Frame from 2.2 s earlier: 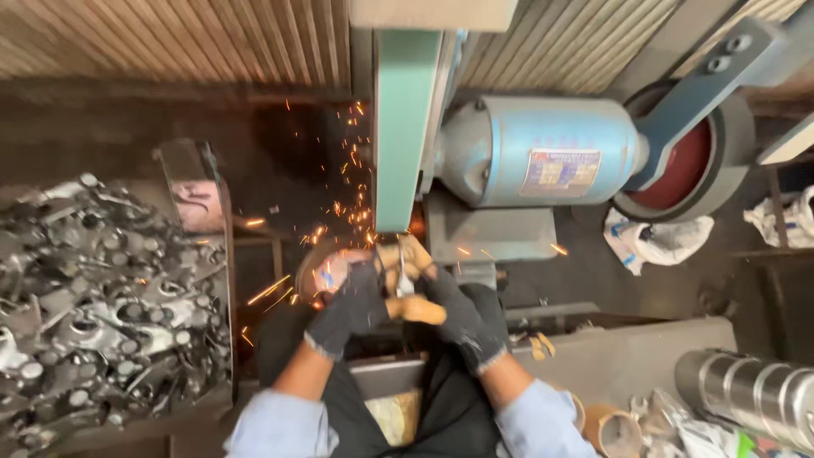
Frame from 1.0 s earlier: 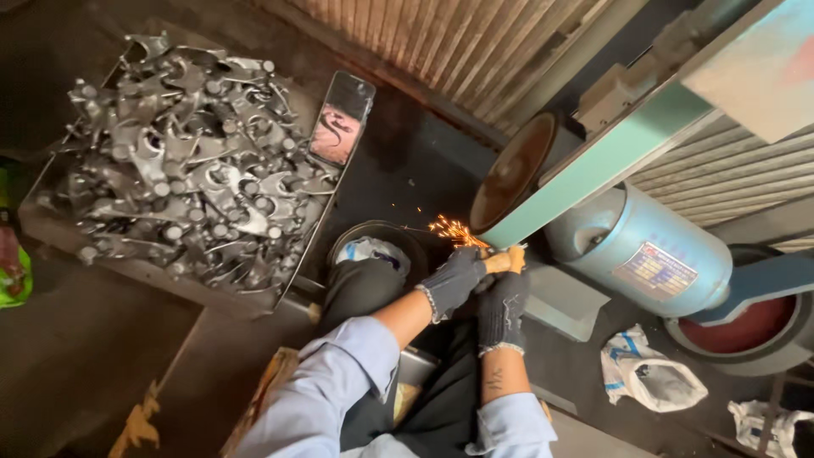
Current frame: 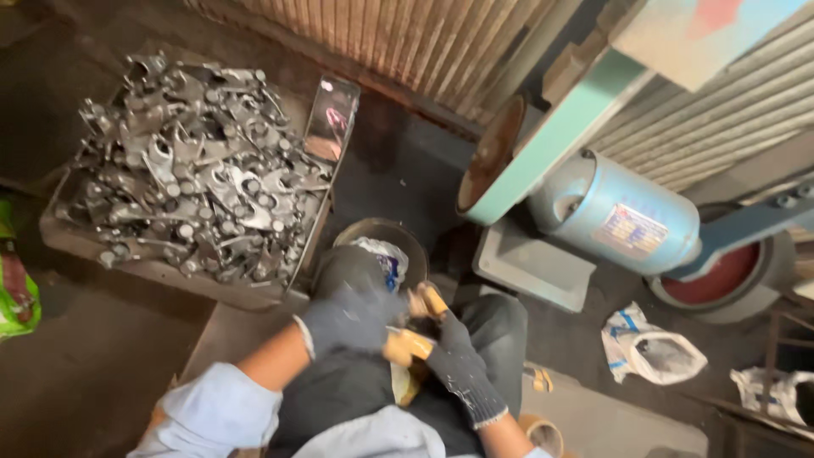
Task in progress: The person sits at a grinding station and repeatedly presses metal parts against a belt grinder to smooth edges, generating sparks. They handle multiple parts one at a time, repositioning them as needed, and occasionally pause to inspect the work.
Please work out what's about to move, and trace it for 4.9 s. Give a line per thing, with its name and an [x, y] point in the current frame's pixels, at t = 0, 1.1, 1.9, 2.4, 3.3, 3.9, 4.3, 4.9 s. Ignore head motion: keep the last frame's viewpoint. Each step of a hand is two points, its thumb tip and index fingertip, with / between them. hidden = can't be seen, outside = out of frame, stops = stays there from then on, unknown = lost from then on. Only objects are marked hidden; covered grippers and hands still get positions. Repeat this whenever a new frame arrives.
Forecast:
forked metal part: [415, 312] [429, 276] [461, 246] [469, 242] [458, 279] [467, 240] [462, 240] [472, 247]
left hand: [398, 356]/[408, 311] [425, 297]/[421, 267] [459, 256]/[455, 239] [466, 233]/[466, 230] [457, 282]/[456, 264] [459, 247]/[455, 241] [465, 241]/[465, 234] [464, 249]/[476, 248]
right hand: [406, 340]/[428, 298] [455, 284]/[443, 273] [471, 240]/[447, 242] [474, 248]/[465, 243] [466, 269]/[484, 254] [464, 248]/[458, 240] [459, 244]/[456, 251] [468, 248]/[466, 238]

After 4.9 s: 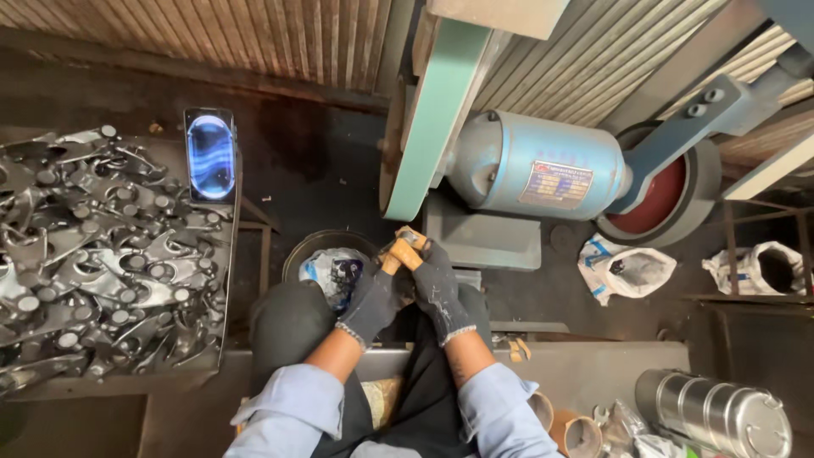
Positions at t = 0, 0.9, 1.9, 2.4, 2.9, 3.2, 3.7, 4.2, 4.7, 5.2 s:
forked metal part: [406, 242] [401, 233] [398, 259] [405, 249] [401, 251] [405, 250] [408, 266] [410, 254] [403, 253] [405, 266]
left hand: [396, 248]/[410, 241] [391, 239]/[392, 222] [398, 277]/[393, 259] [421, 270]/[421, 261] [409, 250]/[416, 242] [414, 279]/[419, 258] [406, 296]/[395, 246] [421, 275]/[427, 269] [409, 262]/[415, 246] [416, 291]/[417, 267]
right hand: [400, 245]/[398, 233] [405, 233]/[396, 233] [401, 272]/[396, 265] [399, 283]/[383, 258] [401, 231]/[387, 225] [407, 249]/[394, 242] [403, 300]/[420, 280] [403, 275]/[383, 265] [396, 242]/[378, 244] [418, 260]/[401, 263]

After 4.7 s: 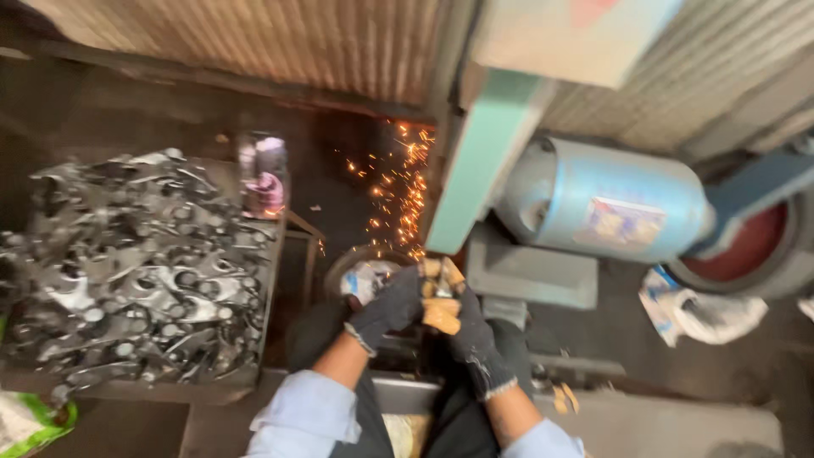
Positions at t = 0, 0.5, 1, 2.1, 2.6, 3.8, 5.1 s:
forked metal part: [443, 281] [444, 296] [447, 272] [386, 347] [381, 366] [377, 366] [374, 371]
left hand: [449, 292]/[456, 275] [454, 325]/[456, 298] [446, 257]/[442, 257] [274, 240]/[271, 239] [282, 237]/[277, 238] [264, 214]/[258, 196] [268, 210]/[267, 209]
right hand: [436, 270]/[417, 271] [457, 290]/[440, 291] [448, 256]/[438, 267] [377, 359]/[390, 338] [378, 376]/[382, 348] [372, 383]/[378, 351] [365, 384]/[367, 354]

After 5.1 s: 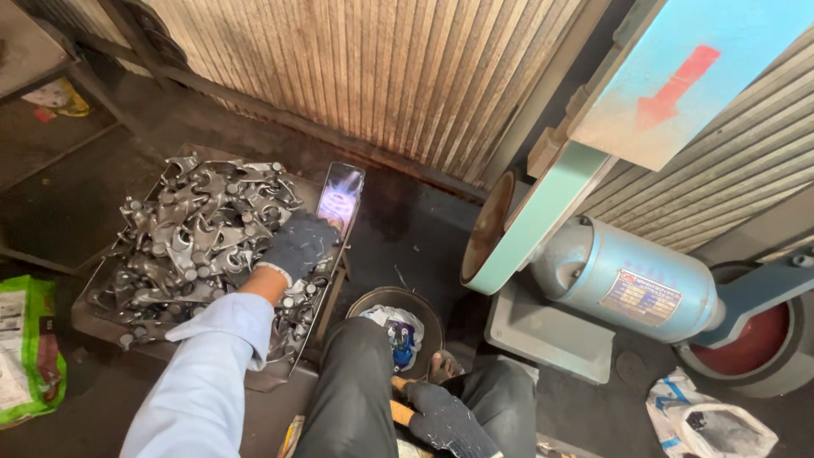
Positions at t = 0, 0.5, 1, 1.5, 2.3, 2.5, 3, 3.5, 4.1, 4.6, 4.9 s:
forked metal part: [399, 396] [429, 348] [465, 318] [479, 305] [501, 318] [480, 304] [501, 308] [475, 336] [471, 333] stops
left hand: [337, 232]/[335, 231] [408, 347]/[411, 328] [464, 334]/[460, 323] [476, 295]/[467, 292] [502, 318]/[507, 318] [481, 305]/[482, 312] [503, 308]/[503, 312] [469, 351]/[474, 347] [465, 347]/[467, 343] [468, 342]/[465, 333] [468, 341]/[465, 331]
right hand: [391, 404]/[394, 380] [447, 338]/[432, 335] [480, 318]/[453, 317] [485, 304]/[474, 304] [499, 331]/[499, 317] [484, 311]/[476, 306] [509, 315]/[507, 306] [476, 343]/[479, 327] [472, 336]/[467, 325] stops

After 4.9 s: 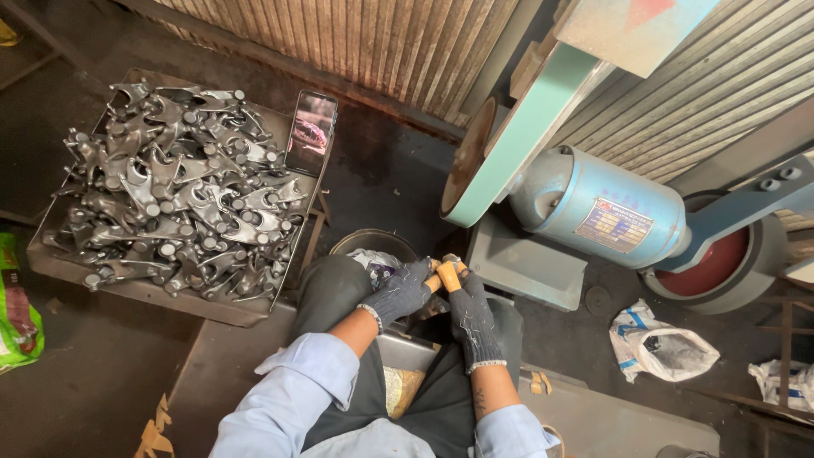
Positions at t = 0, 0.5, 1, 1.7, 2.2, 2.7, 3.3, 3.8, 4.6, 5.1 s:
forked metal part: [448, 265] [447, 264] [440, 237] [448, 250] [437, 233] [458, 239] [471, 244] [452, 234] [446, 271] [448, 250]
left hand: [446, 273]/[444, 265] [442, 277]/[442, 267] [433, 244]/[429, 239] [455, 252]/[455, 243] [437, 229]/[439, 223] [461, 236]/[463, 236] [471, 241]/[467, 241] [454, 233]/[458, 233] [442, 299]/[443, 268] [459, 241]/[466, 250]
right hand: [447, 266]/[444, 258] [448, 269]/[446, 258] [438, 235]/[434, 237] [457, 254]/[447, 241] [441, 232]/[433, 230] [466, 244]/[457, 249] [482, 253]/[469, 255] [457, 242]/[448, 241] [442, 286]/[458, 268] [442, 257]/[436, 244]

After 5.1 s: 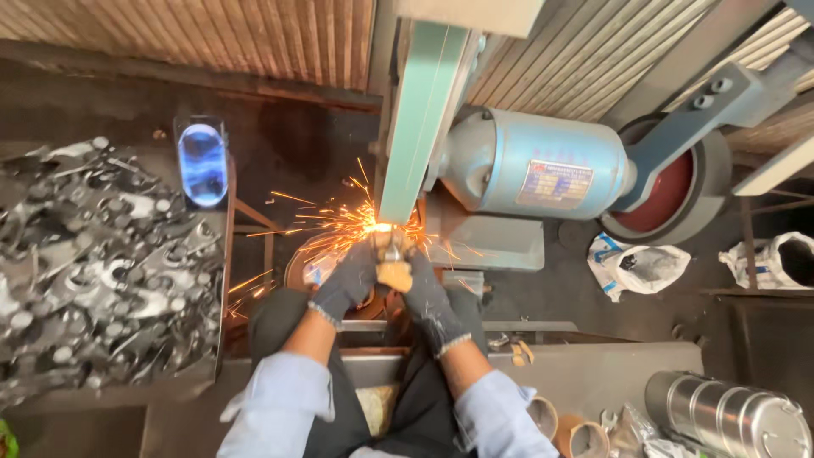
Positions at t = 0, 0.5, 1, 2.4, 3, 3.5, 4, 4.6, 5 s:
forked metal part: [392, 248] [393, 248] [400, 277] [403, 296] [390, 242] [395, 256] [379, 245] [415, 227] [366, 273]
left hand: [400, 237]/[410, 243] [401, 250]/[409, 242] [397, 292]/[398, 257] [428, 341]/[418, 291] [402, 252]/[410, 247] [399, 268]/[408, 256] [373, 242]/[369, 233] [423, 228]/[428, 236] [226, 217]/[227, 203]
right hand: [386, 258]/[379, 243] [398, 254]/[387, 257] [388, 305]/[402, 254] [411, 306]/[396, 306] [394, 247]/[379, 237] [384, 277]/[383, 243] [388, 244]/[382, 244] [432, 206]/[422, 207] [397, 282]/[394, 263]

